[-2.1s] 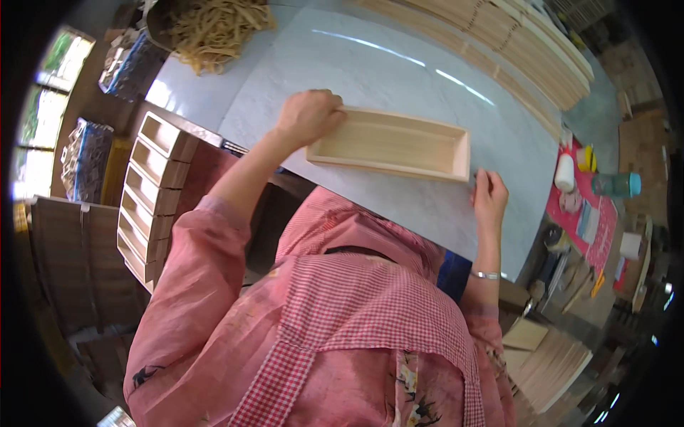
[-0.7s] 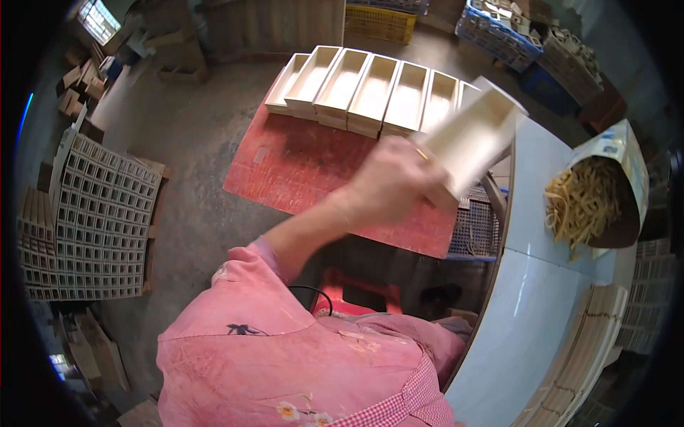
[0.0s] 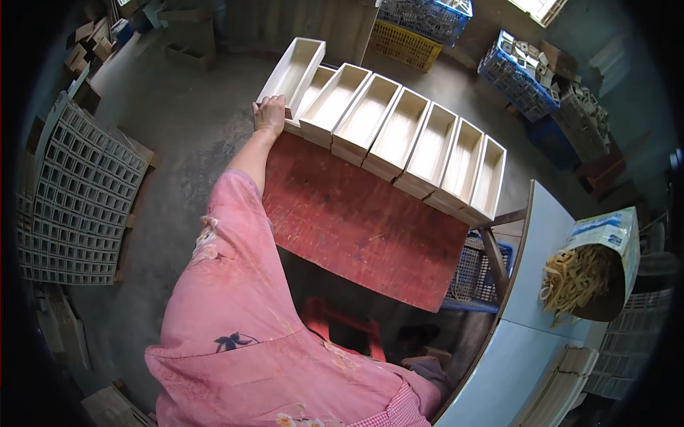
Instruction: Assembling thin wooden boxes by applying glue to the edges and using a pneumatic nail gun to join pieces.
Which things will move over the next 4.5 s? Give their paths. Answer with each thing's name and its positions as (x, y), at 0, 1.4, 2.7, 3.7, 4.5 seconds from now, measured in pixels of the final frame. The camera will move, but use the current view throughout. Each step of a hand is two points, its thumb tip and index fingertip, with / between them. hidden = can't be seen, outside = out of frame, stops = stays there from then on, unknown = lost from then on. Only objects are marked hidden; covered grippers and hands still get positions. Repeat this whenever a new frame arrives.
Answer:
wooden box with bottom panel: (292, 75) (320, 96) stops
pink wiping cloth: outside outside outside (452, 419) outside
left hand: (277, 106)/(279, 103) (300, 131)/(298, 130) (420, 293)/(409, 298) (456, 299)/(452, 299) (441, 307)/(435, 312)
right hand: (482, 338)/(485, 337) outside outside (443, 426)/(454, 422) outside

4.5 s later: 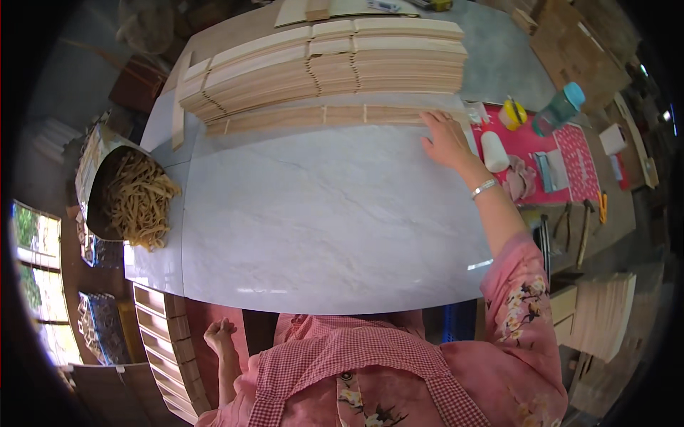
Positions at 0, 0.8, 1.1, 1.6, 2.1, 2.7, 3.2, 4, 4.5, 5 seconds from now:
grooved folding wooden frame strip: (326, 115) (380, 186) (368, 216) (379, 246) (351, 203) (336, 159) (324, 163) (315, 220) (314, 224) (301, 234)
left hand: (221, 322)/(227, 324) (207, 164)/(218, 143) (196, 156)/(216, 136) (193, 184)/(206, 170) (189, 234)/(193, 227) (229, 232)/(225, 232) (229, 233)/(229, 223) (262, 222)/(259, 222) (270, 256)/(253, 218) (279, 265)/(261, 220)
right hand: (432, 129)/(431, 116) (443, 225)/(447, 211) (449, 275)/(455, 261) (463, 309)/(467, 294) (427, 232)/(426, 231) (417, 185)/(408, 168) (411, 236)/(395, 229) (299, 257)/(302, 251) (300, 254)/(302, 248) (286, 272)/(263, 270)

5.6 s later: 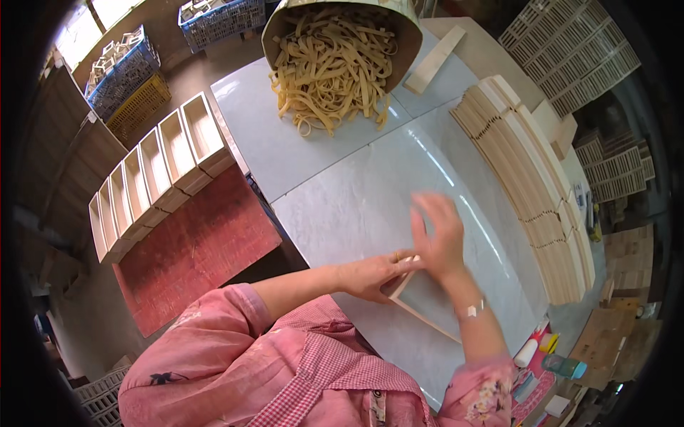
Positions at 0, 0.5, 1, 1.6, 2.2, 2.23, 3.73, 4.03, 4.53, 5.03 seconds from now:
grooved folding wooden frame strip: (430, 301) (418, 293) (442, 323) (449, 325) (441, 321) (441, 322) (444, 329) (445, 331) (453, 335) (444, 315)
tan rubber band: hidden (386, 118) (405, 185) (426, 290) (453, 310) (453, 311) hidden hidden (436, 346) (461, 304)
left hand: (384, 298)/(424, 265) (387, 300)/(429, 269) (388, 309)/(432, 270) (392, 301)/(431, 267) (384, 301)/(423, 265) (384, 301)/(424, 265) (390, 304)/(387, 304) (392, 303)/(395, 297) (408, 303)/(409, 289) (427, 259)/(417, 263)
right hand: (413, 218)/(413, 198) (388, 138)/(393, 135) (512, 252)/(510, 254) (400, 327)/(407, 325) (466, 380)/(482, 369) (468, 375)/(485, 364) (438, 311)/(461, 299) (444, 317)/(466, 306) (459, 379)/(467, 371) (484, 340)/(472, 343)

